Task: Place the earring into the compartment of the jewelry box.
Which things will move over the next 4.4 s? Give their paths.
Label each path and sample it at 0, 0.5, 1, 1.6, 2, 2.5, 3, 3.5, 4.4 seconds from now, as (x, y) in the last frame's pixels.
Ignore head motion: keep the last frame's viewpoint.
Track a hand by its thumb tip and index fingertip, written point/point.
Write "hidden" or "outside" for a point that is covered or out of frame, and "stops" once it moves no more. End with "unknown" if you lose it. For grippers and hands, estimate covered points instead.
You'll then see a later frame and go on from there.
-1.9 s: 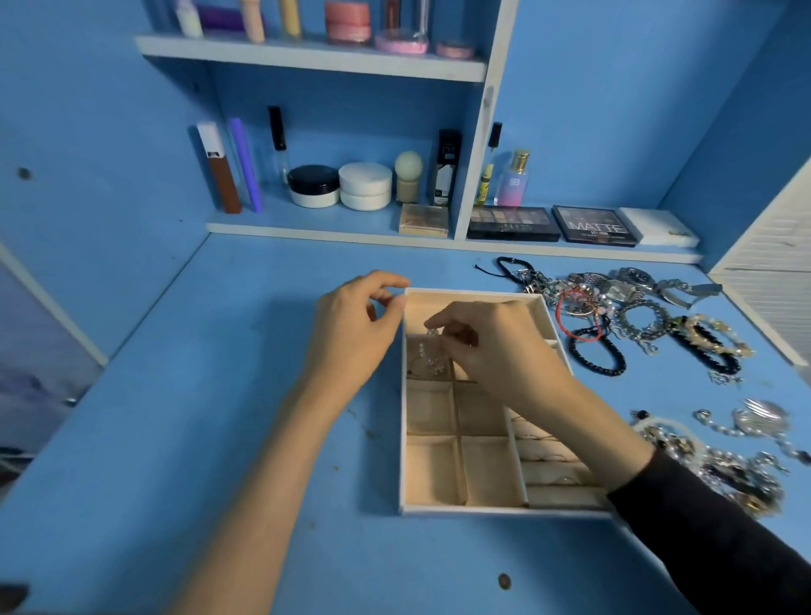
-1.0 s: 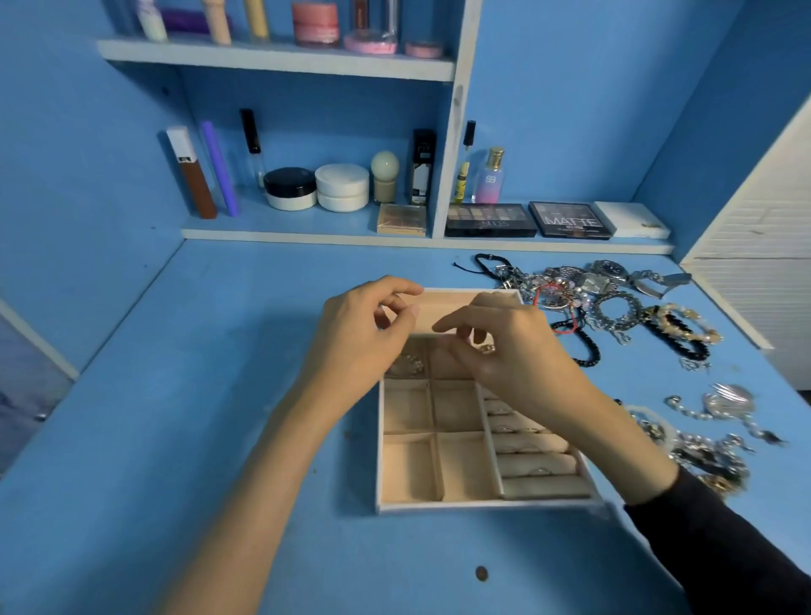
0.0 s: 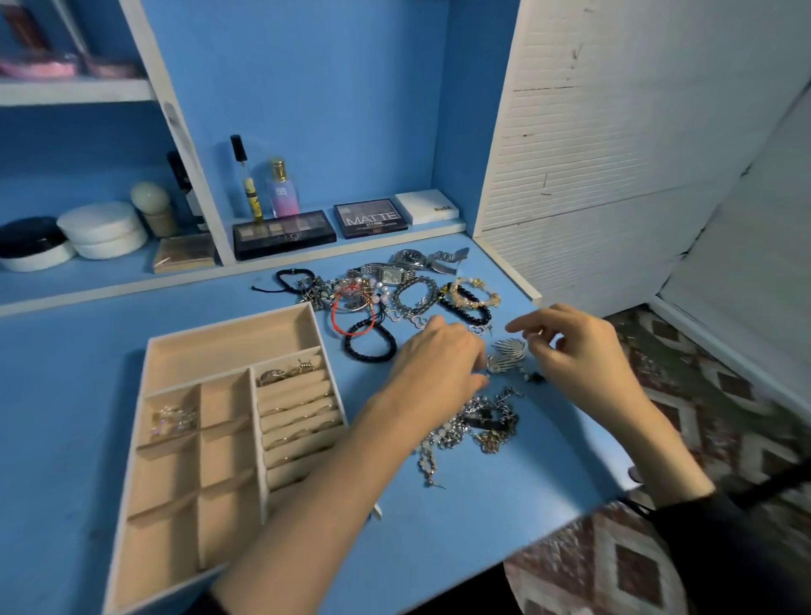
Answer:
pearl drop earring with black charm: (527, 375) (468, 355) (421, 314) (319, 292) (234, 303) (105, 331) (67, 397) (92, 434) (164, 477)
silver shell earring: (502, 360) (502, 360) (502, 360) (452, 356) (412, 357) (207, 388) (223, 411) (227, 405) (227, 405)
left hand: (498, 366)/(489, 352) (466, 318)/(466, 319) (420, 268)/(428, 273) (310, 239)/(317, 246) (225, 257)/(229, 260) (92, 273)/(102, 282) (61, 341)/(67, 350) (82, 379)/(91, 383) (165, 443)/(176, 443)
right hand: (535, 334)/(505, 330) (500, 371)/(477, 341) (470, 338)/(465, 331) (459, 351)/(454, 351) (419, 351)/(417, 356) (228, 387)/(223, 392) (221, 394)/(213, 402) (203, 388)/(194, 391) (264, 361)/(255, 362)

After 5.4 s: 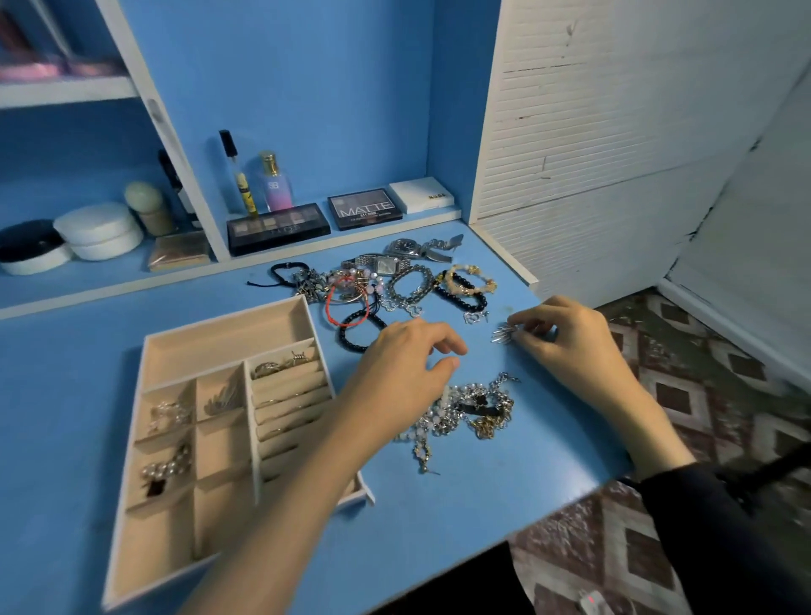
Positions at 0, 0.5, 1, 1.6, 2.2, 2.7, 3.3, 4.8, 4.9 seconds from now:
silver shell earring: (506, 332) (500, 335) (468, 326) (471, 326) (452, 320) (287, 348) (211, 392) (224, 402) (224, 402)
thin chain drop earring: hidden hidden hidden (475, 382) (414, 322) (236, 291) (141, 353) (223, 380) (240, 386)
left hand: (461, 350)/(473, 345) (454, 357)/(465, 350) (439, 366)/(448, 354) (483, 371)/(473, 376) (420, 303)/(421, 301) (214, 267)/(213, 263) (84, 338)/(80, 338) (207, 371)/(212, 372) (217, 376)/(222, 374)
right hand: (515, 328)/(507, 320) (512, 324)/(505, 323) (483, 321)/(475, 316) (484, 322)/(476, 316) (468, 315)/(461, 309) (315, 335)/(303, 330) (240, 374)/(230, 374) (309, 347)/(300, 347) (314, 346)/(306, 345)

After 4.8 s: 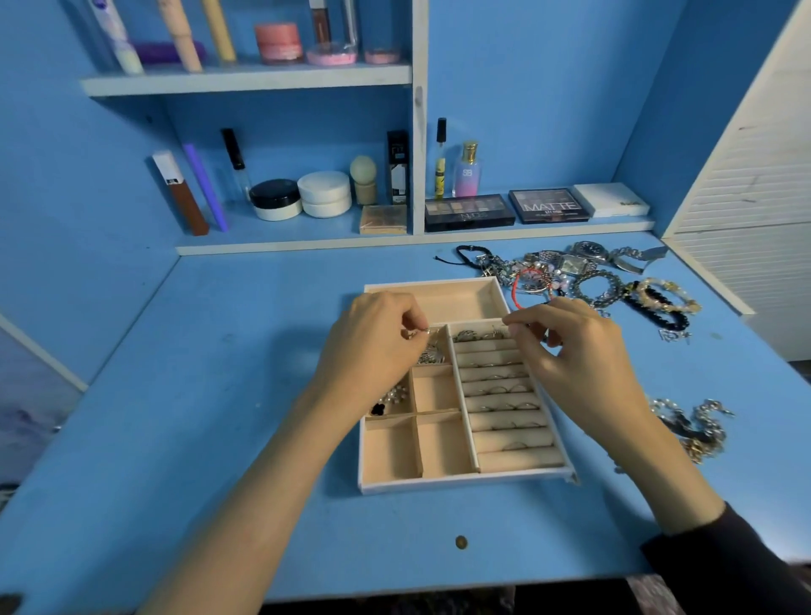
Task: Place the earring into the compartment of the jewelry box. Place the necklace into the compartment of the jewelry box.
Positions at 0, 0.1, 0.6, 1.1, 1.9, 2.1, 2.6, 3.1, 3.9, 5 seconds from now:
thin chain drop earring: (424, 337) (434, 346) (451, 344) (438, 350) (421, 354) (421, 354) (421, 354) (421, 354) (421, 354) hidden
silver chain necklace with black band: (694, 425) (694, 425) (694, 425) (694, 425) (694, 425) (694, 425) (698, 428) (739, 392) (730, 357) (372, 262)
gold chain necklace: (697, 449) (697, 449) (697, 449) (697, 449) (697, 449) (697, 449) (697, 449) (701, 442) (715, 392) (340, 316)
left hand: (426, 325)/(430, 327) (430, 332)/(432, 332) (467, 328)/(449, 341) (445, 317)/(435, 337) (579, 341)/(589, 331) (649, 361)/(661, 349) (677, 374)/(692, 368) (731, 449)/(704, 421) (729, 339)/(729, 340) (322, 250)/(323, 258)
right hand: (517, 326)/(507, 323) (521, 326)/(511, 323) (545, 332)/(533, 328) (579, 336)/(566, 333) (702, 367)/(675, 358) (731, 396)/(695, 385) (706, 414)/(704, 407) (750, 361)/(753, 367) (766, 288)/(778, 289) (428, 118)/(441, 125)

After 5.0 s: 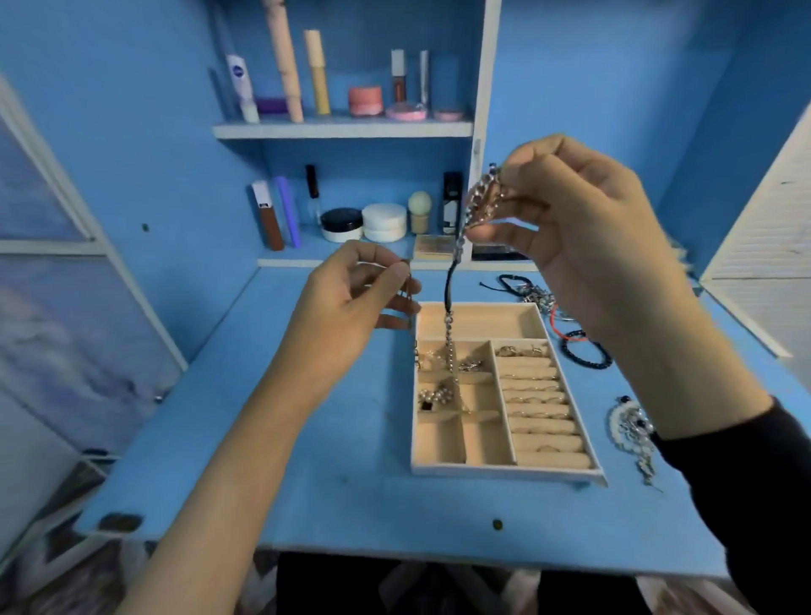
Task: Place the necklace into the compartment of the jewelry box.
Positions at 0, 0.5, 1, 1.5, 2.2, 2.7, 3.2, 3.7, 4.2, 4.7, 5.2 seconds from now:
silver chain necklace with black band: (452, 273) (439, 390) (437, 448) stops
gold chain necklace: (412, 317) (406, 356) (418, 359) (436, 416) (434, 442) stops
pearl drop earring with black charm: hidden (691, 424) (691, 424) (691, 424) (691, 424) (691, 424) (691, 424) (696, 418) (694, 416) (716, 375) (720, 343)
white bead bracelet: (632, 426) (632, 426) (632, 426) (632, 426) (632, 426) (632, 426) (632, 426) (632, 426) (659, 429) (622, 387) hidden
left hand: (403, 265)/(405, 271) (397, 303)/(397, 310) (414, 310)/(415, 317) (441, 377)/(442, 379) (430, 387)/(446, 389) (452, 358)/(469, 352) (627, 377)/(642, 369) (654, 382)/(671, 372) (699, 447)/(671, 425) (621, 347)/(615, 353) (645, 399)/(665, 400)
right hand: (499, 175)/(510, 181) (442, 325)/(446, 327) (433, 426)/(428, 427) (476, 393)/(456, 394) (472, 418)/(468, 413) (481, 392)/(473, 392) (717, 408)/(675, 387) (693, 422)/(691, 413) (687, 418)/(696, 416) (722, 358)/(721, 361) (749, 329)/(761, 331)

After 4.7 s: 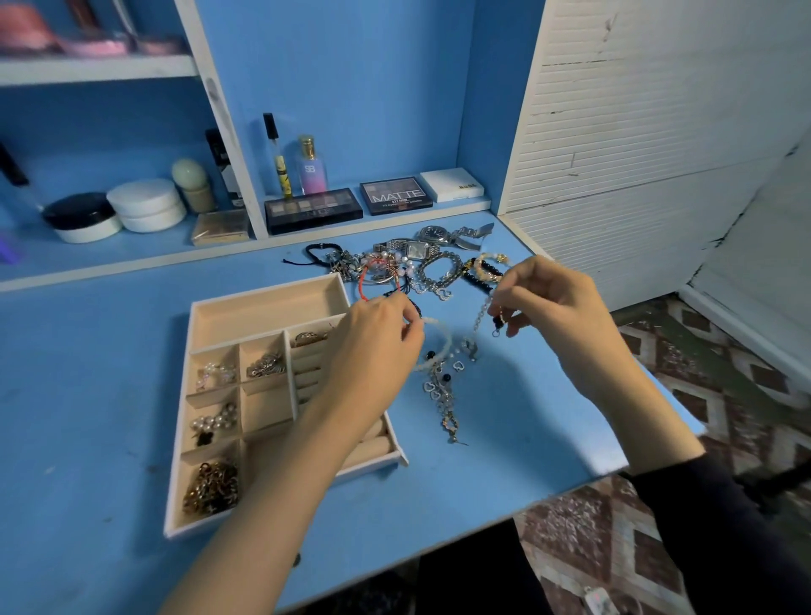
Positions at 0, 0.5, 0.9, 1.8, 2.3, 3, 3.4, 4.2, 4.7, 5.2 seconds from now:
pearl drop earring with black charm: (490, 314) (479, 285) (480, 286) (431, 273) (259, 290) (187, 419) (202, 425) (202, 425) hidden hidden
silver pearl cluster earring: (437, 382) (437, 382) (441, 383) (356, 291) (189, 306) (141, 337) (145, 348) (180, 369) (206, 421) (210, 421)
left hand: (414, 305)/(414, 310) (443, 353)/(463, 348) (457, 368)/(458, 364) (357, 275)/(362, 270) (190, 279)/(194, 280) (145, 312)/(146, 311) (147, 319)/(151, 319) (174, 346)/(182, 345) (210, 383)/(216, 390) (279, 367)/(277, 361)
right hand: (497, 295)/(496, 298) (506, 263)/(511, 265) (498, 271)/(503, 273) (444, 233)/(444, 232) (267, 251)/(264, 249) (185, 394)/(178, 393) (253, 383)/(236, 380) (231, 383)/(223, 386) (292, 349)/(284, 358) (420, 339)/(408, 344)

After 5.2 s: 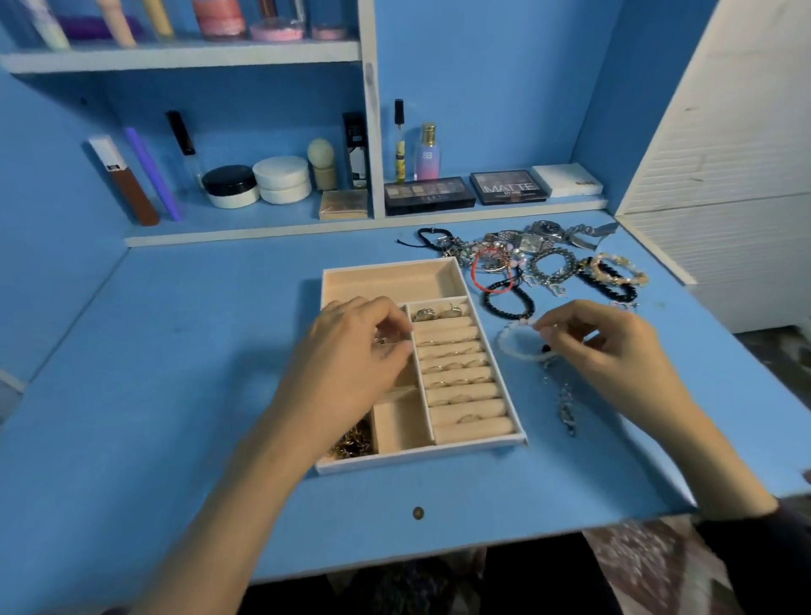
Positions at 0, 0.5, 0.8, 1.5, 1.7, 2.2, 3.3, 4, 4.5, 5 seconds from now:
long silver rhinestone earring: (566, 410) (566, 410) (573, 409) (543, 324) (528, 317) (405, 293) (385, 315) (382, 334) (382, 334) hidden
gold and silver dangling earring: (586, 344) (586, 344) (586, 344) (588, 339) (605, 327) (526, 294) (420, 299) (409, 298) (393, 332) hidden
left hand: (417, 336)/(417, 330) (609, 381)/(576, 361) (586, 377)/(573, 377) (550, 289)/(553, 298) (532, 277)/(538, 283) (404, 256)/(411, 263) (390, 285)/(394, 287) (371, 290)/(381, 282) (334, 279)/(344, 261) (408, 295)/(420, 278)
right hand: (545, 330)/(534, 333) (620, 324)/(604, 319) (624, 328)/(611, 319) (591, 341)/(591, 341) (599, 323)/(596, 329) (517, 286)/(521, 293) (417, 292)/(422, 297) (407, 290)/(408, 295) (386, 305)/(379, 294) (490, 288)/(476, 284)

